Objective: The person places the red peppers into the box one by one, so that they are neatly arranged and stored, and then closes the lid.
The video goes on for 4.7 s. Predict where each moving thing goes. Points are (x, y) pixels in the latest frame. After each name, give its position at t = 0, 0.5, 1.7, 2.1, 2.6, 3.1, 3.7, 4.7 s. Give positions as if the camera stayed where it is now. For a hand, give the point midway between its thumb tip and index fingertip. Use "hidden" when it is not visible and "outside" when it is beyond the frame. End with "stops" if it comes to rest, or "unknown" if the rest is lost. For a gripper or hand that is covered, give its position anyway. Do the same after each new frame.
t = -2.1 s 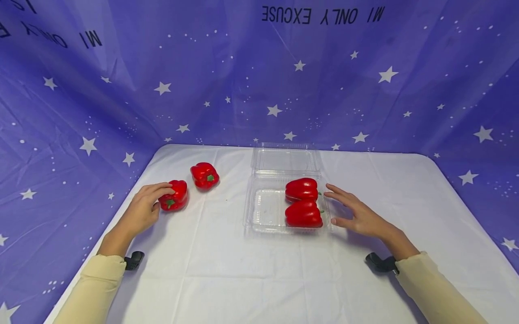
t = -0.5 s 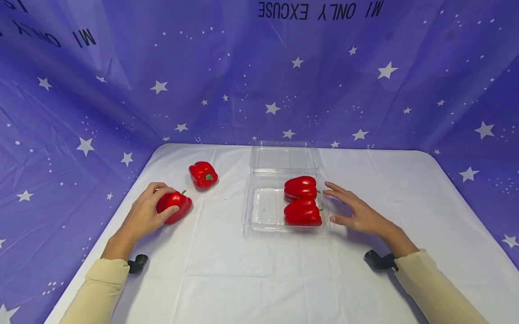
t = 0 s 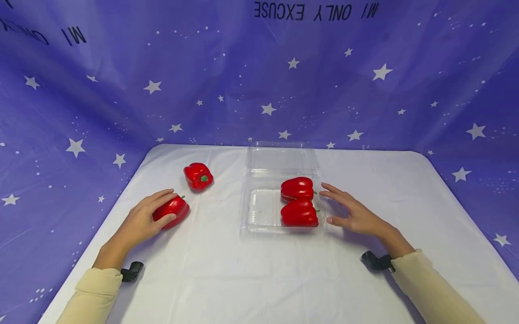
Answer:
red bell pepper: (171, 212) (170, 213) (179, 212) (191, 212) (209, 212) (216, 204) (229, 196) (256, 187)
left hand: (173, 207) (171, 210) (178, 211) (192, 214) (210, 216) (218, 210) (233, 203) (262, 192)

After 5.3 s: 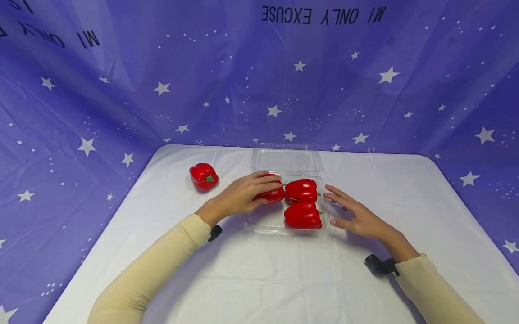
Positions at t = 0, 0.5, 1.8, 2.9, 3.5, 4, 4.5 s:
left hand: (273, 194) (274, 196) (273, 196) (238, 178) (188, 164) (194, 173) (197, 177)

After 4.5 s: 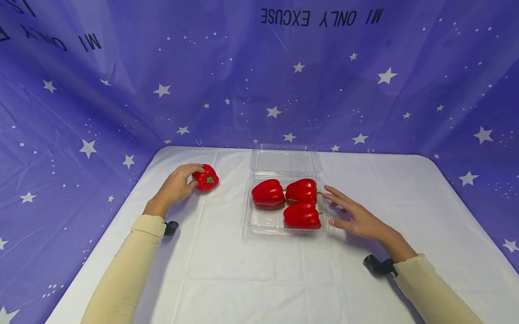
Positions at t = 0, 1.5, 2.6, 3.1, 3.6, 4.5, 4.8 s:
red bell pepper: (205, 177) (209, 190) (210, 191) (209, 191) (214, 191) (221, 197) (227, 200)
left hand: (198, 178) (209, 186) (209, 188) (208, 188) (212, 188) (220, 196) (226, 199)

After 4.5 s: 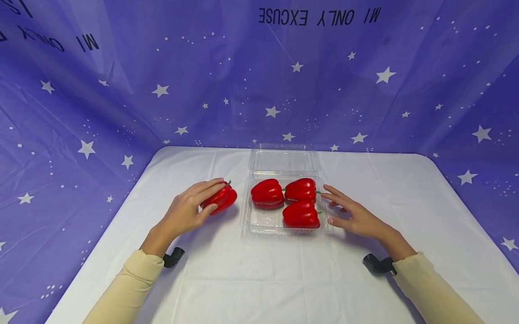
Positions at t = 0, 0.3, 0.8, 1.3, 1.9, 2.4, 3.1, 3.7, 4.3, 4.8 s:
red bell pepper: (219, 197) (224, 200) (237, 203) (256, 208) (262, 212) stops
left hand: (218, 196) (224, 199) (239, 203) (258, 211) (265, 215) (268, 216) (268, 219) (270, 224) (270, 221) (266, 219)

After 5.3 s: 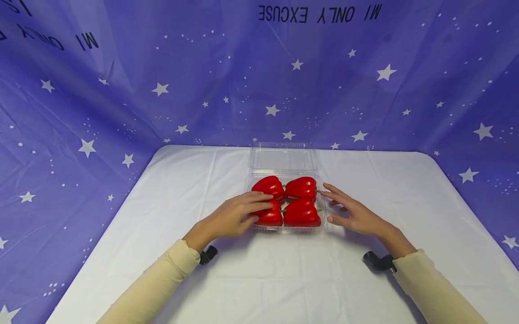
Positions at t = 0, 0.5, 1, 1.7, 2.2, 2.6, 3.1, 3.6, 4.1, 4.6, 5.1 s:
clear plastic hinged box lid: (283, 158) (283, 158) (283, 158) (282, 158) (282, 158) (283, 154) (286, 141) stops
left hand: (262, 213) (241, 185) (234, 175) (249, 165) (249, 164) (247, 161) (250, 146) (248, 143) (248, 137) stops

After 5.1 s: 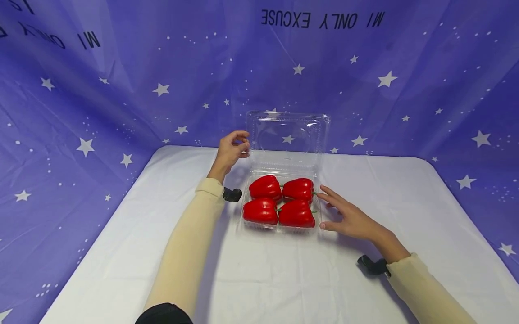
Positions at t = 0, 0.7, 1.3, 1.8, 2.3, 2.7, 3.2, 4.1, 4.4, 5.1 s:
right hand: (318, 212) (322, 196) (327, 148) (322, 141) (321, 141) (320, 139) (323, 139) (329, 135) (329, 138) (329, 144)

